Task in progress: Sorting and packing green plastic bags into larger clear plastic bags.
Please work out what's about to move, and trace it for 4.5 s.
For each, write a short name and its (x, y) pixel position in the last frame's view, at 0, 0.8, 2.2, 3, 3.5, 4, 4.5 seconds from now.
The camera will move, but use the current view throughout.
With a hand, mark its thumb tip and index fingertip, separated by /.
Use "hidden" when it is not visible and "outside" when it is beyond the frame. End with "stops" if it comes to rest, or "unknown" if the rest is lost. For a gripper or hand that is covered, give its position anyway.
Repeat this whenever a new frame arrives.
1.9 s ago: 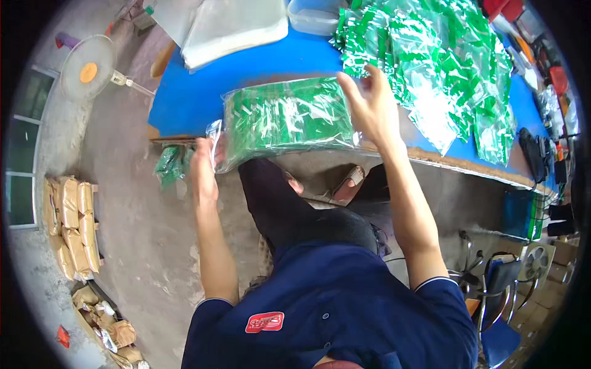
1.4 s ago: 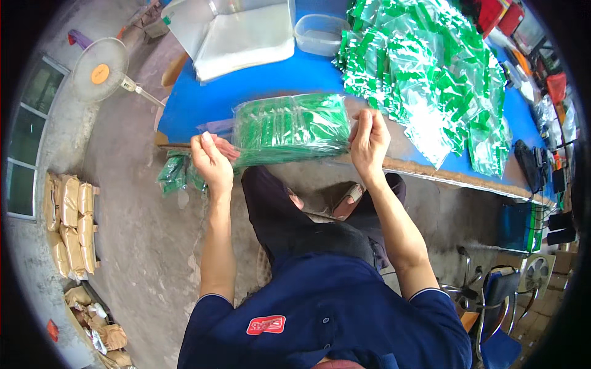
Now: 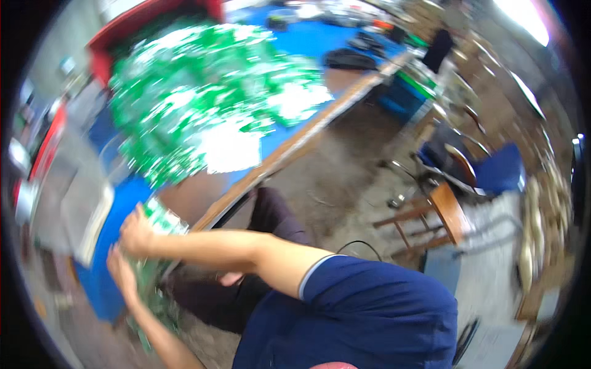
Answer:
clear bag packed with green bags: (155, 247) (194, 292) hidden hidden hidden hidden hidden
stack of green and clear plastic bags: hidden hidden (204, 201) (176, 243) (193, 232) (218, 267) (192, 238)
left hand: (122, 240)/(116, 237) (171, 305)/(179, 287) (202, 248)/(216, 240) (183, 252)/(189, 248) (202, 245)/(200, 238) (200, 268)/(195, 263) (204, 249)/(203, 242)
right hand: (132, 233)/(133, 217) (173, 280)/(186, 268) (205, 194)/(195, 167) (207, 239)/(186, 218) (210, 223)/(197, 210) (216, 240)/(197, 236) (212, 228)/(200, 221)

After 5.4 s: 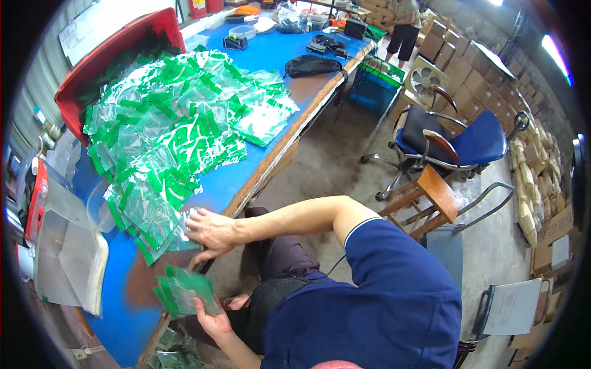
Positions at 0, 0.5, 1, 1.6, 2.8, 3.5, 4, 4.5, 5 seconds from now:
stack of green and clear plastic bags: (187, 292) (192, 284) (181, 296) (177, 300) (177, 295) (180, 306) (181, 308) (178, 301) (179, 289)
left hand: (193, 298)/(194, 287) (204, 290)/(199, 281) (198, 306)/(192, 297) (190, 310)/(182, 301) (192, 308)/(187, 296) (189, 324)/(184, 306) (202, 323)/(190, 304) (194, 316)/(185, 301) (201, 308)/(197, 292)
right hand: (200, 260)/(188, 232) (210, 268)/(190, 257) (205, 276)/(186, 265) (185, 277)/(173, 269) (189, 269)/(173, 261) (176, 265)/(163, 264) (195, 271)/(177, 263) (194, 264)/(184, 240) (185, 264)/(186, 263)

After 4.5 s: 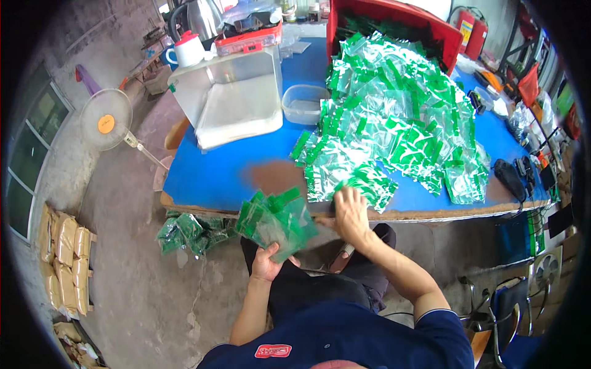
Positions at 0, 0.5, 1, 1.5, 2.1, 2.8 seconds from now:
stack of green and clear plastic bags: (276, 222) (290, 217) (259, 233) (282, 222) (281, 228) (272, 224)
left hand: (275, 244)/(279, 227) (282, 244)/(291, 232) (257, 256)/(266, 238) (284, 245)/(285, 230) (277, 246)/(284, 233) (270, 248)/(275, 228)
right hand: (321, 216)/(336, 196) (327, 212)/(327, 212) (299, 223)/(305, 201) (326, 186)/(329, 174) (317, 195)/(322, 182) (305, 167)/(307, 167)

